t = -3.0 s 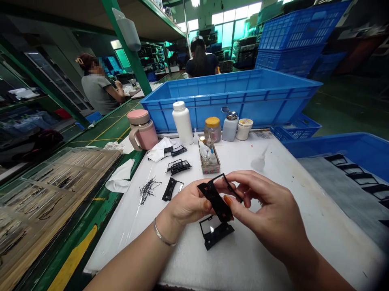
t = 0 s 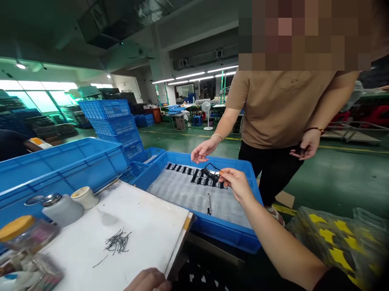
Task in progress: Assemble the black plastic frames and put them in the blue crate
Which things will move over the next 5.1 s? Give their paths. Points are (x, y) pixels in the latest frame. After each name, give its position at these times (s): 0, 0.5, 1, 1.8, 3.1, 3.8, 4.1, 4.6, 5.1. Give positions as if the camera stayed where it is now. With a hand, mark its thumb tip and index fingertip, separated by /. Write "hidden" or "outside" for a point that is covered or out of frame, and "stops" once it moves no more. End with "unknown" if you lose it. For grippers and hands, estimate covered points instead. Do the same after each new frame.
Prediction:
black plastic frame with clear window: (211, 172) (219, 164) hidden hidden hidden hidden hidden hidden hidden
right hand: (219, 171)/(220, 173) (220, 167)/(221, 172) (150, 218)/(151, 214) outside outside outside outside outside outside

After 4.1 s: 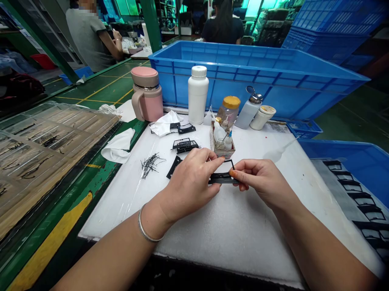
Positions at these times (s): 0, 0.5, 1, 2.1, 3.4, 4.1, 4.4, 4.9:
black plastic frame with clear window: (222, 172) (221, 172) (224, 176) (230, 166) (230, 167) (229, 169) (228, 169) (231, 171)
left hand: (217, 179)/(228, 161) (216, 180)/(228, 159) (224, 187)/(229, 160) (189, 182)/(191, 185) (221, 167)/(221, 170) (219, 168)/(218, 172) stops
right hand: (229, 172)/(234, 179) (228, 172)/(233, 179) (230, 174)/(228, 175) (239, 165)/(234, 165) (238, 162)/(233, 168) (233, 169)/(229, 165) (232, 171)/(226, 168) (227, 176)/(227, 172)

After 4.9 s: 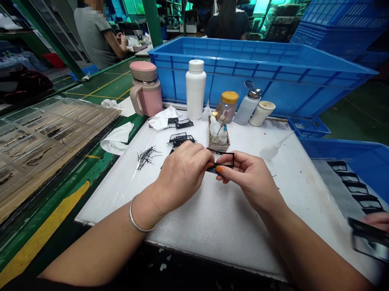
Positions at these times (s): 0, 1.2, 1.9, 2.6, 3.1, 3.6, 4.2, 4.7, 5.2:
left hand: (209, 161)/(209, 165) (215, 159)/(210, 157) (216, 160)/(211, 160) (215, 156)/(209, 155) (217, 158)/(210, 159) (219, 162)/(210, 160) (219, 163)/(209, 160) (221, 164)/(212, 161) (217, 160)/(211, 158)

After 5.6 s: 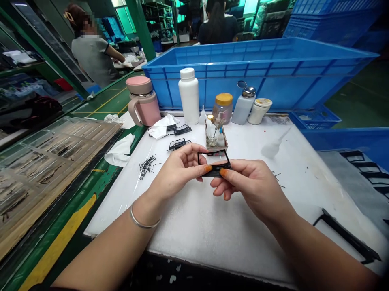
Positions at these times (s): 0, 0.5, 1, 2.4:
black plastic frame with clear window: (214, 162) (216, 164) (218, 160) (222, 155)
left hand: (213, 166)/(210, 153) (217, 167)/(211, 155) (210, 162)/(204, 148) (210, 162)/(208, 165)
right hand: (218, 169)/(209, 173) (221, 174)/(210, 174) (224, 166)/(215, 168) (226, 164)/(216, 161)

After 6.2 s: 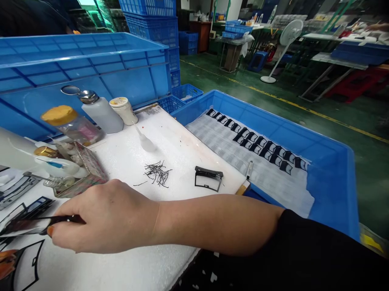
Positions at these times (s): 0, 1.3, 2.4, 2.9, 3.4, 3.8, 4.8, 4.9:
black plastic frame with clear window: (33, 226) (37, 227) (7, 248) (7, 252) (14, 251) (30, 245) (26, 242) (27, 242)
right hand: (53, 230)/(67, 240) (47, 229)/(49, 244) (19, 244)/(27, 259) (12, 255)/(20, 272) (16, 261)/(29, 271) (25, 261)/(35, 258) (36, 247)/(42, 247) (38, 247)/(42, 247)

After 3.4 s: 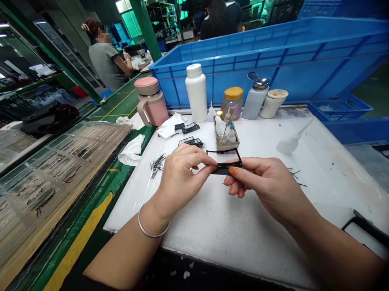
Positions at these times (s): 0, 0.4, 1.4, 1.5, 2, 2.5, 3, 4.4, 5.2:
black plastic frame with clear window: (368, 232) (368, 232) (368, 232) (368, 232) (368, 232) (368, 232) (368, 232) (375, 246) (382, 206)
left hand: (214, 165)/(219, 165) (217, 166)/(220, 167) (220, 163)/(214, 158) (221, 164)/(215, 158) (223, 164)/(215, 156) (223, 164)/(216, 156) (219, 162)/(216, 152) (216, 162)/(211, 147) (216, 165)/(212, 149)
right hand: (227, 168)/(224, 177) (226, 170)/(223, 172) (231, 168)/(228, 169) (231, 168)/(228, 169) (231, 165)/(225, 164) (230, 166)/(226, 165) (235, 155)/(231, 172) (382, 263)/(380, 225) outside

